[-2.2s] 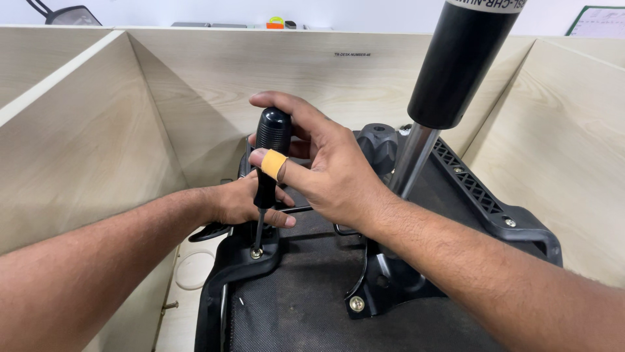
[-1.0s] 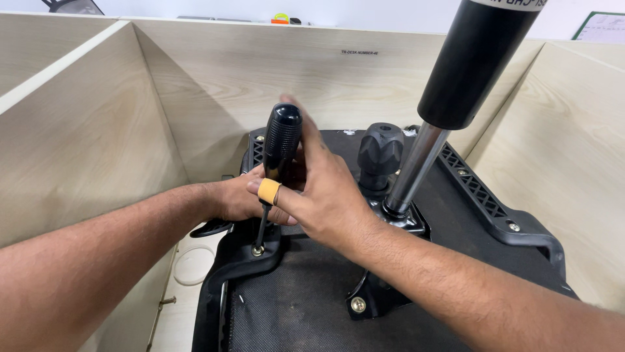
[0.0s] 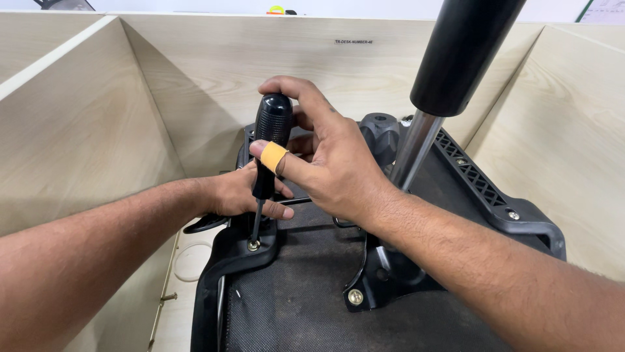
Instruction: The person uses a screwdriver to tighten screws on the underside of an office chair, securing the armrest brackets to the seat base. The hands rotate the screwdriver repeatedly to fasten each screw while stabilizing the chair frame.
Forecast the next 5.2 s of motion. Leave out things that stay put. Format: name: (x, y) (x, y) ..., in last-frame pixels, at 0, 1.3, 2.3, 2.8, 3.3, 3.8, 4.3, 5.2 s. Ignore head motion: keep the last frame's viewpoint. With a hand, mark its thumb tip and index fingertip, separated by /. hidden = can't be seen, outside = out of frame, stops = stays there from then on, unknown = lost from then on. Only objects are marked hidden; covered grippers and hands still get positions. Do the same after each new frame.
right hand: (262, 149)/(263, 87) (269, 135)/(262, 91) (263, 136)/(272, 98) (268, 132)/(268, 84) (257, 130)/(259, 95) (257, 134)/(259, 96) (259, 127)/(256, 94) (267, 131)/(256, 96)

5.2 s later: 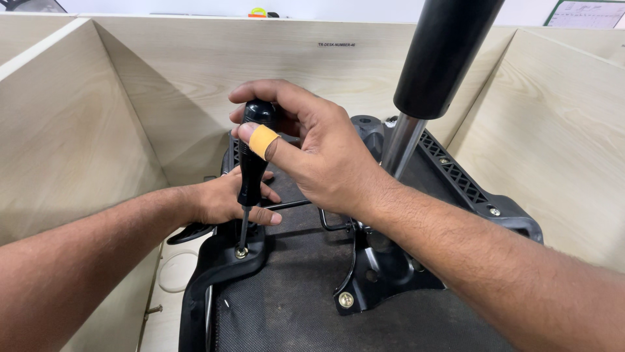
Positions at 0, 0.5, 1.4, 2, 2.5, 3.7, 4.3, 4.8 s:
black-handled screwdriver: (252, 173) (252, 173) (248, 172) (232, 176) (236, 174) (237, 175) (229, 182) (248, 178)
left hand: (276, 222)/(274, 200) (279, 220)/(273, 198) (277, 218)/(270, 178) (279, 219)/(281, 198) (279, 219)/(273, 198) (277, 218)/(273, 199) (278, 221)/(281, 191) (276, 220)/(271, 198)
right hand: (247, 136)/(236, 100) (239, 142)/(244, 104) (227, 141)/(241, 97) (217, 148)/(206, 103) (228, 143)/(229, 91) (234, 150)/(235, 99) (223, 161)/(209, 104) (239, 145)/(245, 93)

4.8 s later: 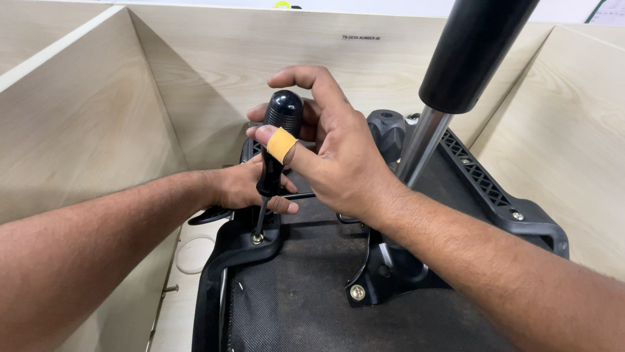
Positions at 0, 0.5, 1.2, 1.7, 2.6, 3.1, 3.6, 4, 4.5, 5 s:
black-handled screwdriver: (272, 166) (268, 168) (279, 176) (284, 169) (292, 171) (285, 169) (273, 167) stops
right hand: (266, 133)/(274, 84) (252, 125)/(253, 104) (275, 134)/(264, 125) (279, 121)/(283, 117) (299, 118)/(292, 108) (285, 123)/(284, 107) (274, 122)/(259, 89) (294, 122)/(281, 94) (270, 136)/(270, 96) (278, 130)/(277, 98)

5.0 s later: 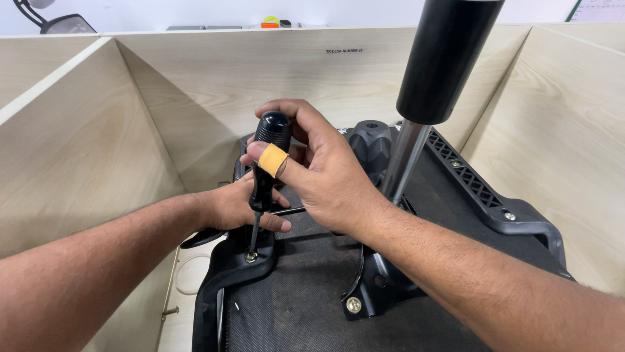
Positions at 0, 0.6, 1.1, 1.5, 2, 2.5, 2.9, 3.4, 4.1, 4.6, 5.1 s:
black-handled screwdriver: (263, 183) (263, 182) (262, 182) (260, 181) (252, 183) (251, 181) (259, 182) (256, 180) (249, 182) (253, 180) (258, 182)
left hand: (288, 229)/(283, 206) (289, 227)/(283, 205) (288, 228)/(283, 204) (288, 229)/(283, 196) (290, 227)/(301, 190) (289, 227)/(294, 193) (288, 228)/(285, 201) (290, 227)/(289, 201) (290, 227)/(292, 202) (290, 227)/(291, 202) (288, 230)/(283, 195)
right hand: (261, 148)/(260, 116) (260, 151)/(264, 109) (261, 144)/(263, 112) (254, 150)/(258, 106) (234, 170)/(244, 100) (239, 163)/(239, 92) (242, 160)/(255, 106) (242, 157)/(245, 104) (238, 158)/(232, 111) (235, 151)/(239, 108) (248, 154)/(238, 109)

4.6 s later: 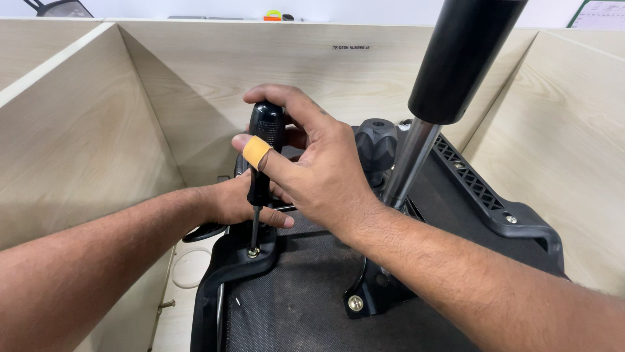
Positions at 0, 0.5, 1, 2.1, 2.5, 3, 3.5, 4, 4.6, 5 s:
black-handled screwdriver: (260, 177) (265, 179) (270, 179) (253, 187) (249, 184) (264, 186) (264, 181) (263, 183) (257, 185) (259, 187)
left hand: (293, 225)/(293, 200) (290, 228)/(286, 193) (290, 227)/(286, 200) (286, 226)/(288, 211) (285, 226)/(287, 217) (291, 225)/(299, 207) (293, 227)/(294, 212) (291, 230)/(293, 211) (295, 230)/(298, 217) (293, 229)/(286, 215)
right hand: (242, 147)/(247, 104) (256, 150)/(246, 105) (254, 148)/(256, 105) (239, 164)/(222, 138) (211, 152)/(236, 141) (266, 131)/(255, 145) (272, 114)/(254, 126) (243, 129)/(250, 129) (235, 134)/(237, 135) (249, 138)/(236, 150)

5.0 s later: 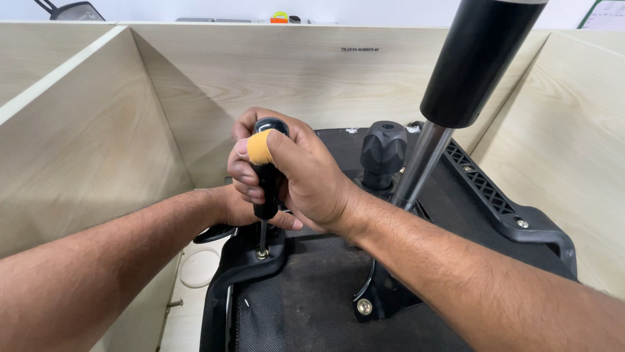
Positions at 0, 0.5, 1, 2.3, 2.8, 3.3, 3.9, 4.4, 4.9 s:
left hand: (298, 228)/(291, 214) (298, 226)/(296, 202) (296, 228)/(293, 203) (298, 227)/(302, 201) (297, 227)/(294, 201) (300, 227)/(296, 169) (300, 226)/(299, 198) (298, 228)/(302, 184) (297, 231)/(293, 204)
right hand: (258, 137)/(245, 148) (263, 114)/(263, 125) (262, 125)/(273, 125) (246, 143)/(236, 103) (250, 144)/(253, 100) (267, 137)/(277, 101) (262, 146)/(267, 101) (250, 145)/(264, 98) (266, 134)/(263, 99)

